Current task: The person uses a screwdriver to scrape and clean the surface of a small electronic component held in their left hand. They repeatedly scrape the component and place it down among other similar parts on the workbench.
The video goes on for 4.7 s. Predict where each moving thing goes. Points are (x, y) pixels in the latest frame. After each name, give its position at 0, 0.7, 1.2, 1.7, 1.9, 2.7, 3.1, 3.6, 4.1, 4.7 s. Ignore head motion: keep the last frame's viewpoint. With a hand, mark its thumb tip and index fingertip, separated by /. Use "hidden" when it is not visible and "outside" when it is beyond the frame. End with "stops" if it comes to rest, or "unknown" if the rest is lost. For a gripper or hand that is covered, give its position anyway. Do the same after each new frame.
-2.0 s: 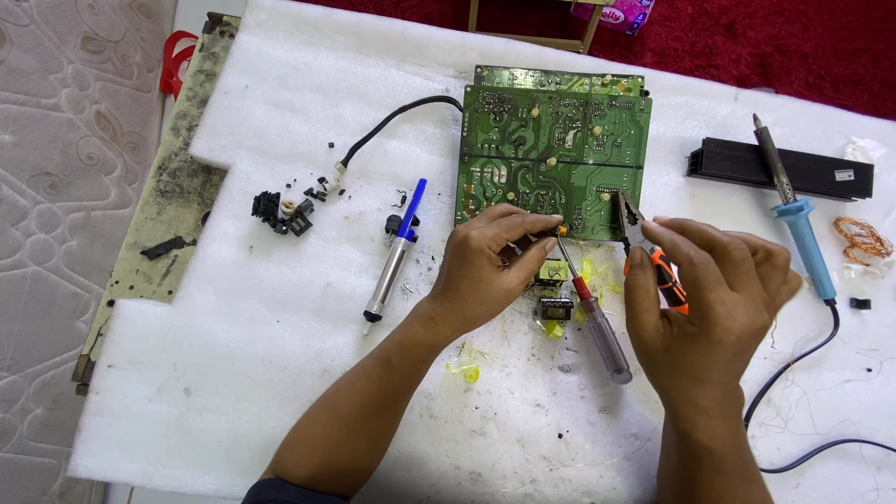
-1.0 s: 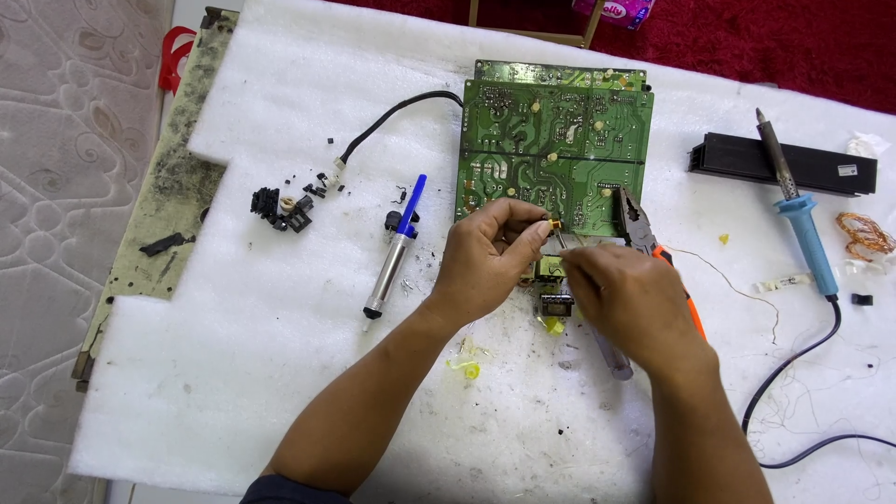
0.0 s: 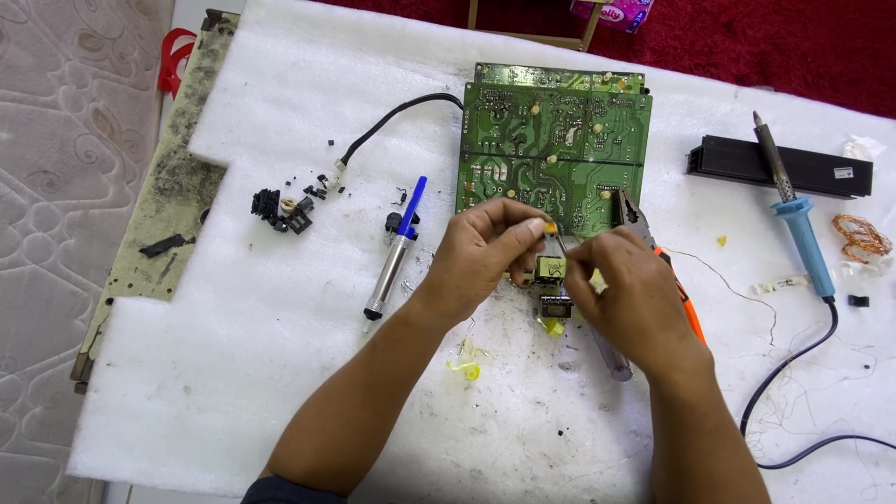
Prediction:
small yellow and black transformer coil: (549, 227) (569, 273) (563, 248) (565, 247) (565, 257) (553, 228) (561, 241) (546, 228) (546, 227) (541, 221)
left hand: (538, 227)/(548, 224) (560, 272)/(565, 263) (549, 241)/(559, 240) (553, 240)/(560, 237) (558, 254)/(561, 249) (545, 229)/(548, 225) (549, 238)/(555, 229) (534, 226)/(542, 223) (534, 225)/(543, 222) (528, 218)/(538, 216)
right hand: (573, 261)/(577, 261) (587, 243)/(584, 231) (578, 264)/(567, 259) (596, 267)/(570, 252) (591, 258)/(578, 221) (630, 221)/(650, 202) (578, 239)/(575, 231) (577, 263)/(561, 250) (571, 279)/(557, 268) (589, 249)/(584, 259)

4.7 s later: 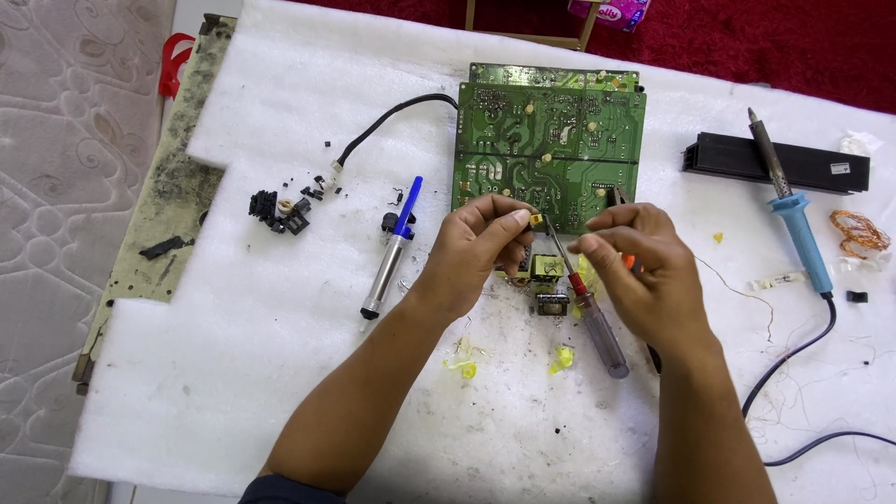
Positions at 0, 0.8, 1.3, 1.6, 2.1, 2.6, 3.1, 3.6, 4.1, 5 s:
small yellow and black transformer coil: (535, 218) (556, 238) (552, 243) (544, 229) (540, 220) (554, 229) (550, 234) (549, 232) (544, 224) (560, 238)
left hand: (521, 216)/(532, 213) (542, 237)/(548, 227) (542, 242)/(553, 236) (530, 227)/(538, 221) (526, 218)/(536, 212) (542, 231)/(552, 220) (540, 232)/(544, 222) (539, 232)/(541, 222) (533, 222)/(535, 213) (543, 233)/(558, 232)
right hand: (583, 245)/(578, 256) (571, 248)/(562, 233) (601, 238)/(573, 224) (575, 283)/(540, 281) (586, 251)/(556, 247) (616, 240)/(616, 218) (563, 258)/(560, 247) (544, 288)/(520, 261) (571, 267)/(549, 236) (577, 242)/(576, 232)

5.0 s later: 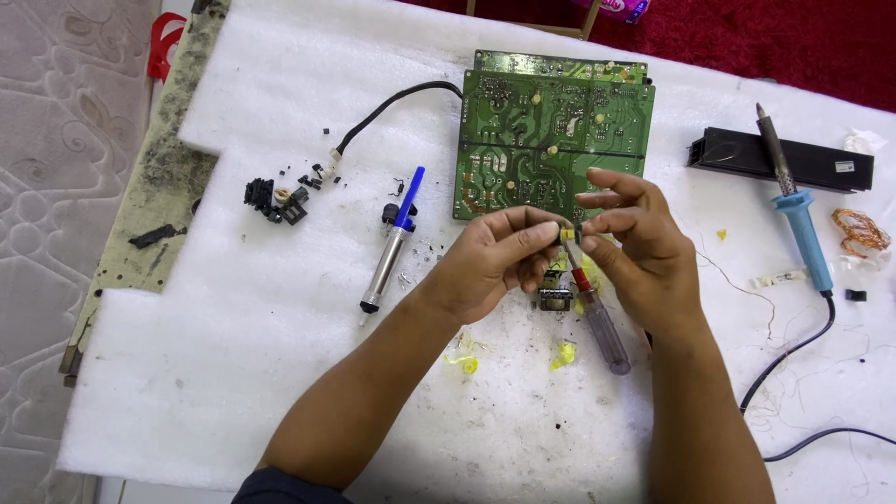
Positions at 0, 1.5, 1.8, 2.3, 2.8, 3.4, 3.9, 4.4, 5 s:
small yellow and black transformer coil: (567, 234) (542, 198) (572, 231) (572, 247) (559, 230) (553, 221) (555, 219) (462, 144) (527, 186)
left hand: (550, 228)/(565, 227) (530, 206)/(534, 191) (556, 230)/(563, 215) (559, 245)/(566, 236) (550, 229)/(555, 224) (541, 214)/(547, 215) (556, 232)/(556, 203) (451, 152)/(465, 146) (507, 189)/(528, 177)
right hand: (584, 238)/(584, 227) (684, 232)/(692, 224) (586, 237)/(578, 227) (597, 226)/(583, 215) (572, 273)/(562, 235) (569, 255)/(569, 244) (581, 247)/(573, 249) (622, 279)/(604, 274) (714, 239)/(717, 235)

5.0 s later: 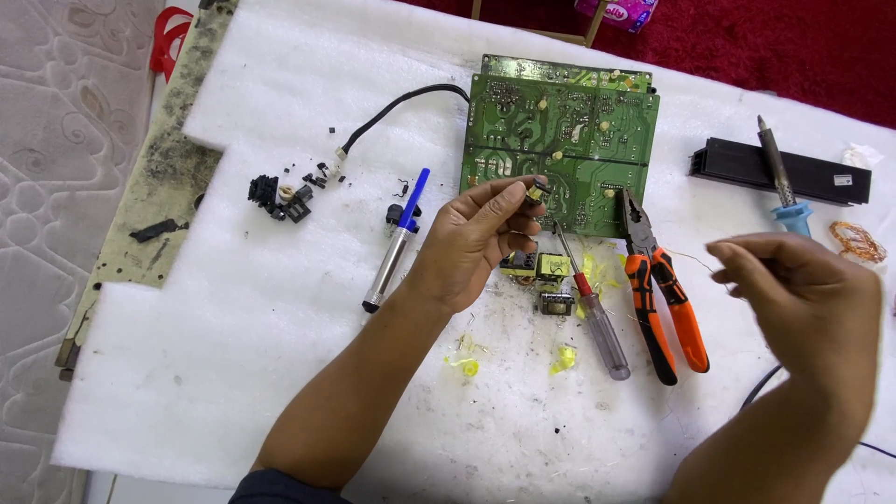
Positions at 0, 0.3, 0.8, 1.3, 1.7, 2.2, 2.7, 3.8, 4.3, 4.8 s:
small yellow and black transformer coil: (536, 190) (544, 205) (545, 202) (542, 206) (544, 210) (555, 214) (559, 221) (570, 215) (568, 226) (572, 231)
screwdriver with clear and red handle: (588, 298) (588, 298) (588, 298) (590, 297) (620, 295) (606, 294) (593, 308) (597, 313) (602, 329) (607, 332)
left hand: (516, 193)/(537, 182) (528, 206)/(539, 200) (529, 211)/(539, 194) (528, 210)/(543, 193) (526, 208)/(539, 198) (538, 212)/(551, 202) (546, 220)/(552, 215) (555, 231)/(555, 204) (562, 245)/(570, 207) (568, 245)/(576, 220)
right hand: (719, 247)/(722, 243) (856, 273)/(866, 297) (773, 265)/(835, 230) (580, 281)/(579, 257) (610, 285)/(612, 252) (579, 283)/(573, 221) (577, 284)/(569, 230) (582, 275)/(579, 223) (585, 285)/(575, 229) (591, 284)/(575, 235)

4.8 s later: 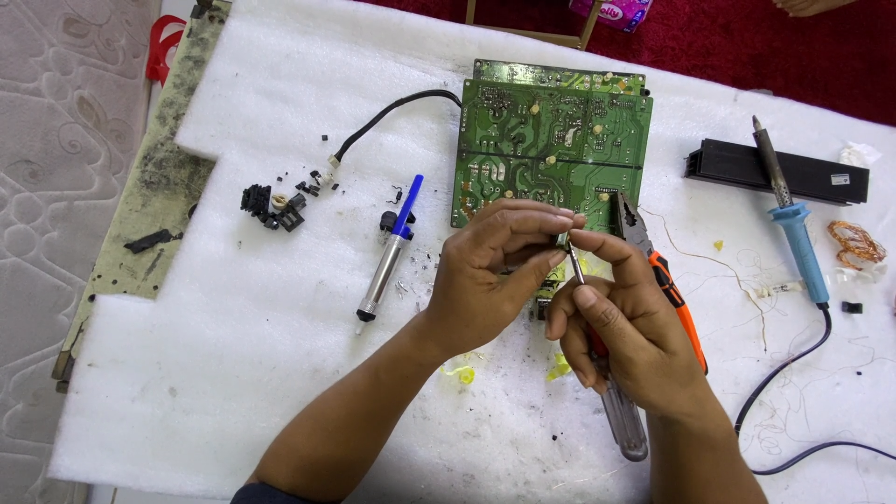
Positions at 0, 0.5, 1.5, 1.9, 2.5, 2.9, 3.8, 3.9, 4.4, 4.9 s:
left hand: (559, 252)/(567, 227) (558, 249)/(567, 220) (557, 246)/(566, 211) stops

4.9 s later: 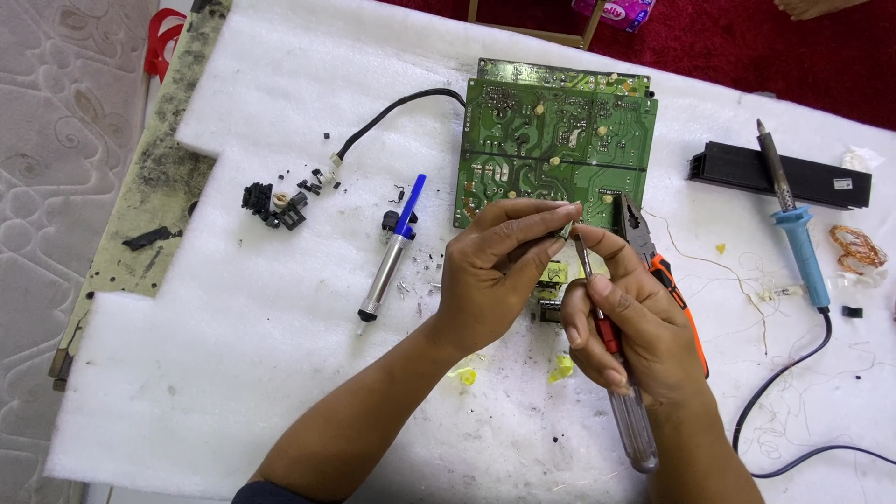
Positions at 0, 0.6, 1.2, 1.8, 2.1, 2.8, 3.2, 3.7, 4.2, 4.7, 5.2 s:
small yellow and black transformer coil: (566, 231) (566, 235) (560, 231) (548, 223) (557, 230) (559, 233) (559, 236) (555, 237) (548, 227) (552, 232) (549, 239)
screwdriver with clear and red handle: (608, 340) (613, 342) (604, 339) (609, 334) (600, 343) (600, 343) (601, 343) (590, 336) (595, 343) (593, 344) (581, 339)
right hand: (597, 281)/(571, 235) (595, 278)/(571, 238) (583, 274)/(572, 238) (593, 273)/(585, 226) (584, 283)/(563, 241) (585, 279)/(565, 240) (583, 278)/(565, 243) (571, 275)/(562, 242) (576, 279)/(559, 244) (574, 279)/(558, 245) (565, 277)/(555, 245)

